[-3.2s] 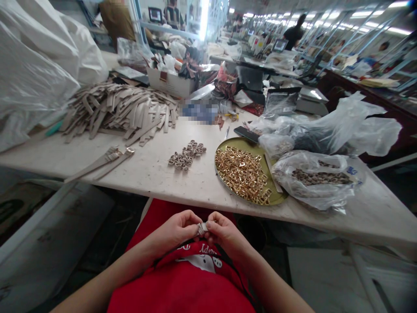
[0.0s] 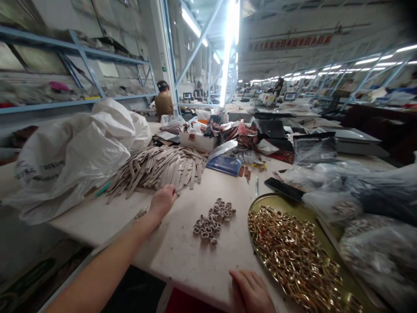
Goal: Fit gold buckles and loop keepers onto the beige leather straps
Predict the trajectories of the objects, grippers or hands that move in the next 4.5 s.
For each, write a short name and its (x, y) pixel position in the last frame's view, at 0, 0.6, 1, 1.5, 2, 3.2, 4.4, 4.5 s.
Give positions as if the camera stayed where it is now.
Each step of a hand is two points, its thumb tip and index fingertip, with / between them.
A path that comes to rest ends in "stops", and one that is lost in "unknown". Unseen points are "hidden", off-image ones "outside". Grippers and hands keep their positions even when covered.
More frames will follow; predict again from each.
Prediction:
beige leather strap: (176, 181) (225, 271) outside (204, 280) outside hidden outside outside
beige loop keeper: hidden hidden (213, 245) (220, 254) (240, 305) hidden hidden hidden
gold buckle: hidden hidden hidden hidden hidden (317, 241) (268, 312) outside
left hand: (176, 194)/(176, 195) (196, 254)/(190, 237) (202, 264)/(207, 260) (212, 266)/(216, 276) outside unknown

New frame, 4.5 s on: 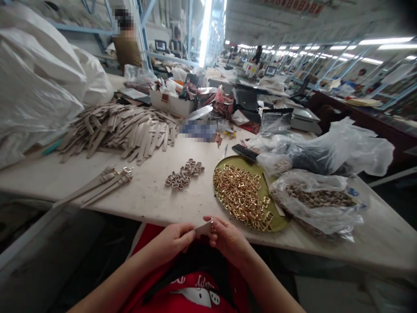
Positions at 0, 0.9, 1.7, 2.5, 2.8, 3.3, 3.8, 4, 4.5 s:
beige leather strap: (198, 231) (197, 225) (194, 240) (196, 240) (197, 241) (202, 236) (201, 233) (202, 234) (203, 238)
gold buckle: (212, 225) (197, 228) (191, 239) (193, 238) (197, 238) (196, 236) stops
left hand: (198, 234)/(198, 245) (200, 226)/(197, 234) (198, 241)/(193, 248) (200, 241)/(195, 249) (202, 242)/(197, 251) (201, 242)/(195, 252) (203, 237)/(199, 246) (203, 239)/(198, 249) (203, 239)/(197, 242)
right hand: (213, 221)/(205, 219) (199, 227)/(199, 229) (193, 248)/(194, 242) (197, 242)/(198, 240) (202, 234)/(203, 243) (202, 237)/(206, 240) (206, 230)/(208, 235) (206, 234)/(210, 238) (205, 243)/(205, 243)

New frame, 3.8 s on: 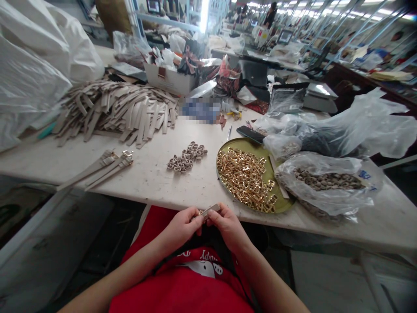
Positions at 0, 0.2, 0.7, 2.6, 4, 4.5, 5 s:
beige leather strap: (204, 214) (205, 215) (206, 218) (200, 210) (203, 198) (205, 212) (204, 218)
beige loop keeper: hidden hidden hidden (313, 171) (209, 194) (208, 209) (207, 215)
left hand: (206, 218)/(202, 226) (206, 220)/(201, 229) (206, 220)/(200, 222) (208, 213)/(202, 217) (204, 199)/(204, 209) (205, 215)/(203, 225) (206, 221)/(205, 230)
right hand: (209, 211)/(211, 216) (208, 215)/(213, 219) (207, 223)/(208, 224) (309, 171)/(309, 169) (210, 196)/(210, 196) (210, 212)/(211, 209) (209, 217)/(209, 213)

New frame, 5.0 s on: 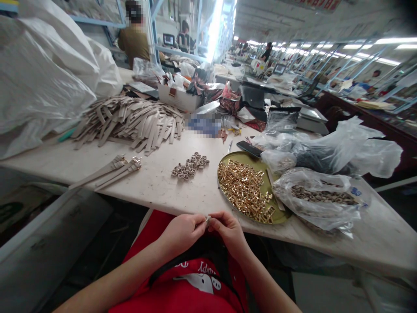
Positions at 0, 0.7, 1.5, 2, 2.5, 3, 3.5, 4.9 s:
beige leather strap: (206, 222) (208, 218) (207, 222) (206, 223) (207, 221) (207, 223) (205, 229) (205, 240)
gold buckle: hidden hidden hidden hidden hidden hidden (210, 228) (208, 239)
left hand: (207, 223)/(206, 233) (208, 217)/(206, 230) (207, 222)/(206, 233) (207, 224)/(207, 233) (207, 222)/(207, 219) (207, 226)/(208, 224) (200, 226)/(207, 218) (202, 236)/(199, 240)
right hand: (210, 220)/(210, 218) (211, 216)/(209, 219) (210, 220)/(207, 224) (212, 218)/(207, 218) (215, 213)/(211, 212) (212, 218)/(209, 221) (213, 227)/(216, 235) (218, 235)/(216, 238)

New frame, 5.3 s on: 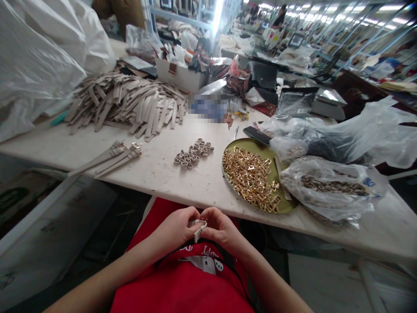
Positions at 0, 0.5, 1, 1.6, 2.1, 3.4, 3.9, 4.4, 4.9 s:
beige leather strap: (199, 230) (198, 230) (198, 229) (197, 230) (200, 234) (200, 252) (182, 199) (129, 165) (133, 163)
gold buckle: (204, 223) (207, 225) (212, 227) (213, 226) hidden hidden hidden (146, 149) (147, 149)
left hand: (203, 224)/(200, 225) (204, 230)/(200, 226) (205, 233)/(202, 237) (201, 235)/(201, 234) (203, 235)/(200, 240) (203, 274)/(198, 266) (178, 201)/(176, 208) (142, 139)/(141, 138) (147, 122)/(147, 120)
right hand: (201, 233)/(203, 220) (203, 230)/(210, 224) (206, 231)/(205, 225) (205, 230)/(206, 226) (206, 227)/(206, 231) (202, 262)/(197, 257) (182, 199)/(182, 199) (183, 179)/(181, 181) (183, 174)/(182, 177)

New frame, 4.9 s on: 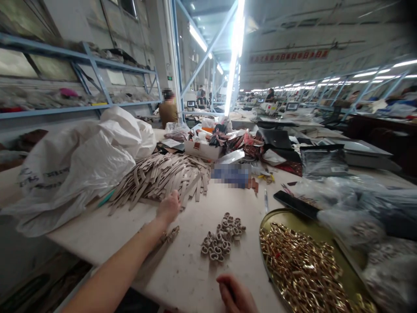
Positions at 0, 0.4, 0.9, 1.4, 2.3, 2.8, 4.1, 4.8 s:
beige leather strap: (180, 189) outside outside outside outside outside outside (244, 306)
beige loop keeper: hidden hidden hidden (237, 235) (238, 311) outside outside hidden
left hand: (179, 202)/(179, 199) outside outside outside outside outside outside (249, 312)/outside
right hand: (219, 281)/(216, 282) outside outside/(258, 304) (238, 241)/(236, 240) (239, 310)/(236, 301) outside outside (299, 261)/(296, 262)

